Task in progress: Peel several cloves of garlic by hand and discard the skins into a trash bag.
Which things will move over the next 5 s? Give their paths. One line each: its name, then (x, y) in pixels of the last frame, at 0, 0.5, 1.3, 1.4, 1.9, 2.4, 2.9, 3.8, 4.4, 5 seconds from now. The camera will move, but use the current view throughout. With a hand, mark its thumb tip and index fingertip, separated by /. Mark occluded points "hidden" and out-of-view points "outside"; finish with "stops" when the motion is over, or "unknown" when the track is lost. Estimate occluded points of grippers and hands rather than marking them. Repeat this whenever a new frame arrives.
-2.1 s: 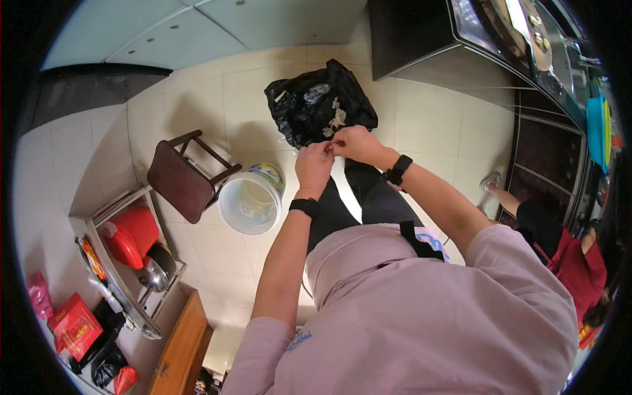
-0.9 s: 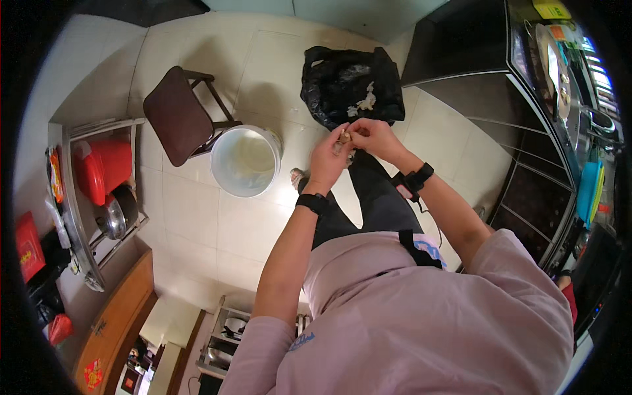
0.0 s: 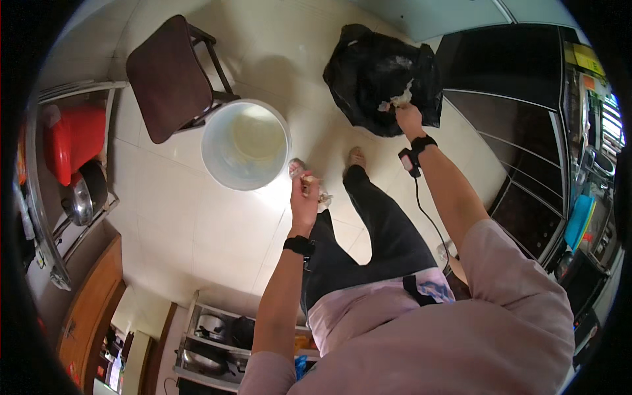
garlic clove: (309, 179) (335, 174) (310, 160) (309, 156) (332, 116) (318, 84) (301, 75) (307, 76) (355, 89) (436, 64)
garlic bulb: (322, 198) (348, 195) (318, 182) (318, 179) (344, 133) (326, 96) (311, 86) (317, 89) (363, 108) (433, 84)
white scrap of garlic skin: hidden hidden (305, 27) (305, 27) (305, 27) (305, 27) (305, 27) (323, 62) hidden hidden
left hand: (316, 181)/(312, 174) (346, 176)/(340, 169) (316, 163)/(313, 156) (316, 159)/(312, 151) (338, 118)/(334, 112) (319, 85)/(319, 82) (301, 74)/(300, 73) (306, 74)/(305, 73) (362, 90)/(356, 88) (438, 70)/(431, 62)
right hand: (398, 107)/(398, 106) (395, 143)/(393, 148) (393, 125)/(393, 129) (393, 115)/(393, 119) (366, 62)/(366, 61) (344, 38)/(354, 36) (315, 30)/(318, 25) (325, 68)/(324, 67) (424, 58)/(426, 51) (446, 61)/(441, 58)

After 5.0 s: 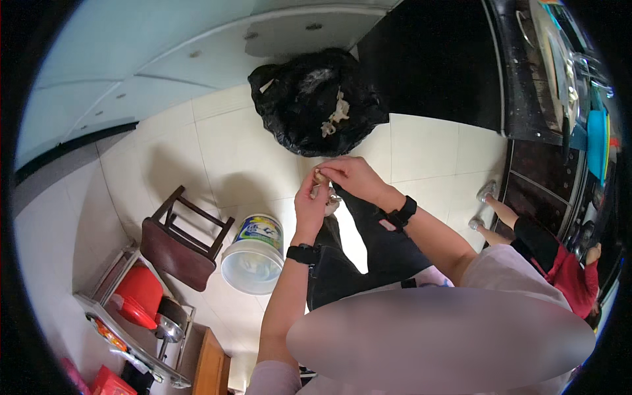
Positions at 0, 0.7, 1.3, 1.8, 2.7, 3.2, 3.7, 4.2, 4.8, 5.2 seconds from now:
garlic clove: (321, 177) (319, 156) (307, 144) (304, 145) (317, 135) (307, 130) (304, 134) (315, 136) stops
garlic bulb: (329, 200) (322, 180) (311, 173) (306, 172) (320, 163) (312, 156) (309, 160) (316, 163) (316, 158) (315, 157)
left hand: (327, 180)/(321, 167) (327, 165)/(318, 146) (311, 151)/(312, 137) (309, 150)/(303, 131) (322, 143)/(320, 129) (310, 134)/(308, 124) (310, 138)/(306, 125) (320, 141)/(317, 126) (315, 141)/(312, 126) (312, 147)/(311, 131)
right hand: (326, 170)/(323, 165) (325, 155)/(326, 155) (344, 124)/(336, 128) (319, 129)/(316, 125) (324, 132)/(325, 130) (346, 112)/(342, 111) (334, 117)/(329, 114) (334, 117)/(331, 112) (322, 135)/(321, 131) (317, 140)/(318, 136)

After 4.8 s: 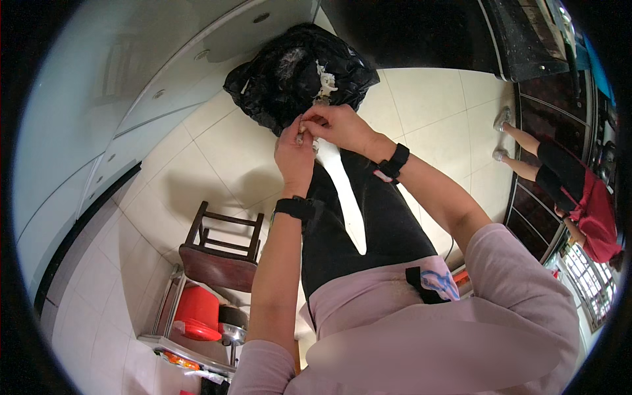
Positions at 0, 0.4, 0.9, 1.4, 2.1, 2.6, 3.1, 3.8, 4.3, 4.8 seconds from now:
right hand: (310, 125)/(309, 120) (308, 131)/(308, 126) (313, 125)/(317, 120) (327, 94)/(322, 99) (306, 123)/(301, 114) (310, 117)/(306, 111) (306, 118)/(311, 116) (311, 110)/(311, 108) (307, 112)/(307, 110) (313, 110)/(311, 107)

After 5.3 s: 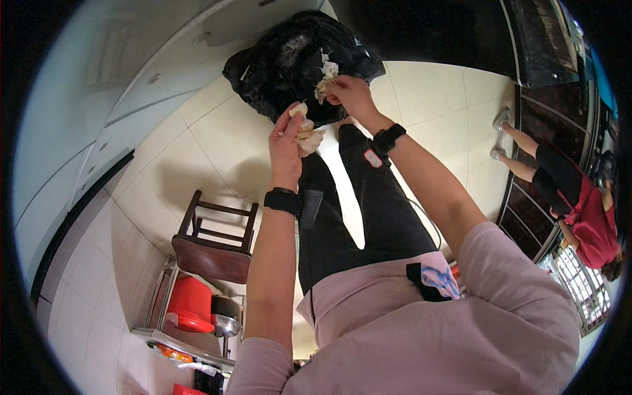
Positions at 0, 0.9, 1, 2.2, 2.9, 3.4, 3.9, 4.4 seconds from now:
garlic clove: (298, 110) (300, 114) (301, 114) (306, 114) (300, 115) (298, 117) (308, 118) (306, 114)
garlic bulb: (308, 138) (309, 142) (310, 142) (312, 143) (307, 148) (302, 156) stops
left hand: (300, 116)/(299, 105) (307, 118)/(303, 109) (307, 118)/(302, 108) (308, 116)/(304, 105) (305, 120)/(301, 106) (298, 125)/(299, 105) (305, 128)/(306, 104) (304, 123)/(305, 103)
right hand: (328, 84)/(326, 87) (312, 113)/(306, 105) (312, 113)/(306, 106) (316, 113)/(315, 107) (314, 116)/(311, 110) (315, 117)/(307, 115) (329, 121)/(317, 110) (329, 105)/(316, 102)

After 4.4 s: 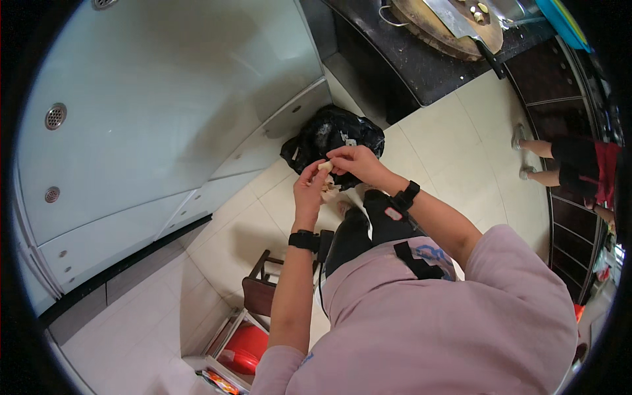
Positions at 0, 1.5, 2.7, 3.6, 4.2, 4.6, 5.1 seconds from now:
garlic clove: (325, 166) (295, 160) (315, 171) (316, 172) (317, 169) stops
garlic bulb: (329, 189) (297, 184) (310, 191) stops
left hand: (324, 170)/(325, 161) (293, 164)/(297, 157) (316, 175)/(316, 168) stops
right hand: (333, 159)/(329, 160) (330, 155)/(326, 161) (321, 168)/(318, 165) (324, 167)/(320, 168) (327, 162)/(320, 165) (324, 164)/(321, 168) (336, 155)/(330, 161)

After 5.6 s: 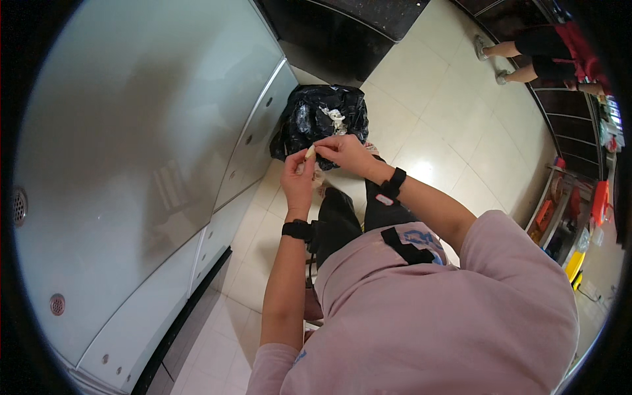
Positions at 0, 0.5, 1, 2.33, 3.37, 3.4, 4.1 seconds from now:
garlic clove: (310, 152) (310, 149) (315, 145) (320, 140) (307, 148) (308, 148) (312, 145)
garlic bulb: (317, 177) (319, 175) (324, 174) (332, 167) (321, 171) stops
left hand: (312, 158)/(308, 152) (314, 152)/(311, 149) (317, 151)/(313, 147) (322, 145)/(318, 140) (308, 152)/(306, 148) (308, 151)/(306, 148) (315, 149)/(313, 147)
right hand: (320, 150)/(318, 146) (316, 143)/(315, 142) (320, 138)/(319, 138) (327, 130)/(326, 133) (317, 139)/(314, 137) stops

